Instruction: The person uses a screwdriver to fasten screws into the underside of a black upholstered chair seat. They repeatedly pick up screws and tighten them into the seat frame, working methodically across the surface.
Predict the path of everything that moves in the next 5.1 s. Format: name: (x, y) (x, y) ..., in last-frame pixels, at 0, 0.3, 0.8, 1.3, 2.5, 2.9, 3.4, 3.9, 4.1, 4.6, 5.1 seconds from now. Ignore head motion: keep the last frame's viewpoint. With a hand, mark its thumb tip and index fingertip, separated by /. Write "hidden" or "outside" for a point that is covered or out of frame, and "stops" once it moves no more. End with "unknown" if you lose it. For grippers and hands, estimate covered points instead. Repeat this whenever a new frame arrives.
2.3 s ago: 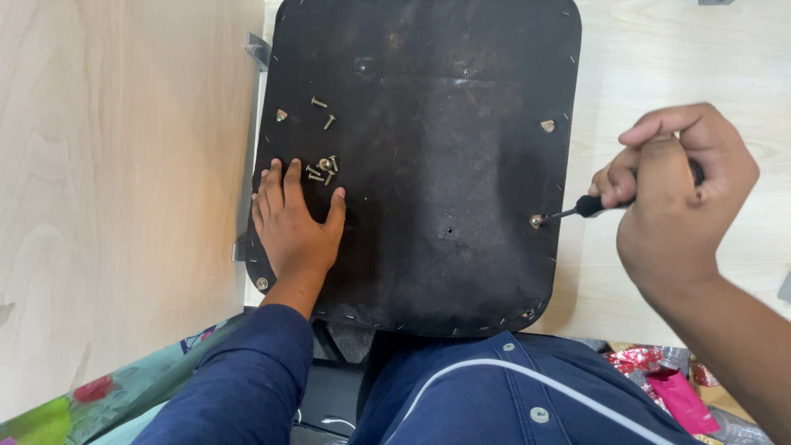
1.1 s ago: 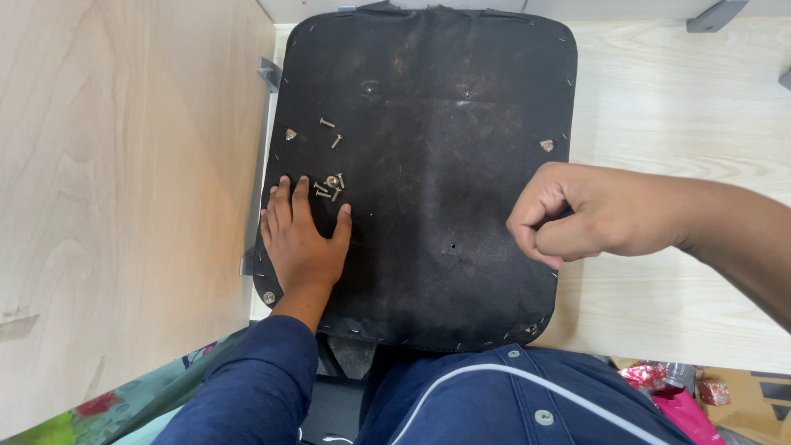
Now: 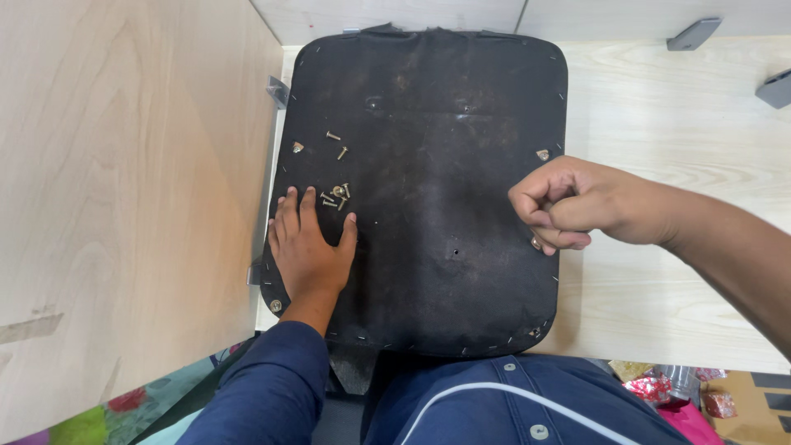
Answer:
black-handled screwdriver: hidden hidden hidden (574, 247) (602, 295) (655, 294) (657, 315) (676, 332) (671, 336) (659, 369) (637, 373)
silver screw: (329, 204) (329, 204) (329, 204) (329, 204) (386, 226) hidden hidden hidden hidden (550, 331) (554, 339)
left hand: (352, 219)/(309, 190) (354, 220)/(312, 191) (353, 221)/(310, 193) (338, 214)/(324, 201) (383, 222)/(379, 221) (500, 275)/(495, 270) (537, 300)/(536, 294) (529, 307)/(530, 303) (530, 313)/(533, 309) (545, 336)/(545, 321) (550, 345)/(547, 330)
right hand: (550, 223)/(562, 228) (542, 228)/(543, 234) (557, 219)/(554, 227) (582, 223)/(567, 235) (634, 264)/(614, 279) (724, 265)/(700, 284) (710, 288)/(687, 311) (732, 301)/(707, 326) (731, 302)/(706, 330) (705, 340)/(681, 353) (652, 348)/(634, 363)

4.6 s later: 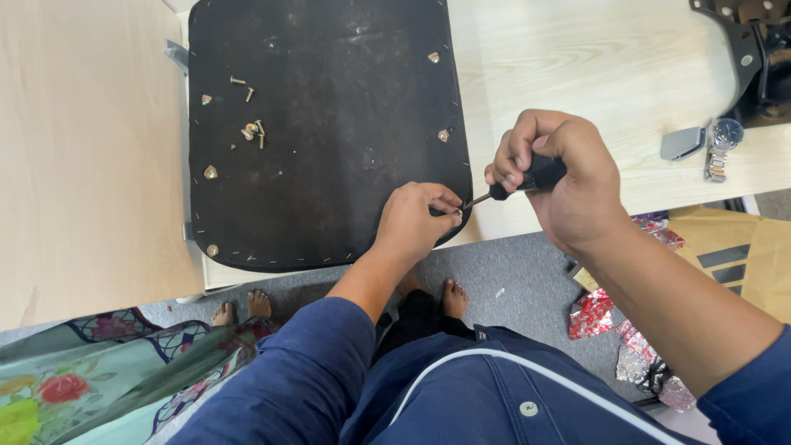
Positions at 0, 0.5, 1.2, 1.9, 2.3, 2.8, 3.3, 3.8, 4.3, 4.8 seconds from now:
black-handled screwdriver: (517, 184) (502, 195) (484, 199) (470, 181) (458, 177) (458, 171) (465, 208) (466, 206) (473, 202) (455, 178)
left hand: (458, 219)/(457, 207) (463, 224)/(461, 214) (460, 223)/(463, 215) (460, 223)/(460, 215) (462, 228)/(458, 219) (463, 225)/(454, 220) (468, 225)/(451, 225) (468, 227)/(448, 228) (467, 226)/(453, 224) (465, 226)/(457, 221)
right hand: (543, 143)/(530, 164) (508, 168)/(499, 187) (500, 174)/(484, 193) (474, 119)/(465, 172) (473, 133)/(455, 156) (475, 125)/(446, 146) (467, 186)/(460, 217) (467, 195)/(470, 218) (476, 184)/(471, 210) (478, 149)/(449, 165)

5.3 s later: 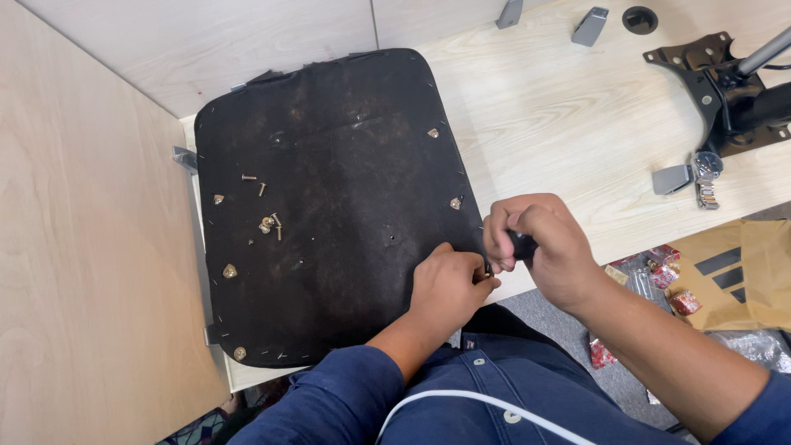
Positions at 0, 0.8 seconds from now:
right hand: (521, 221)/(514, 254) (532, 231)/(533, 230)

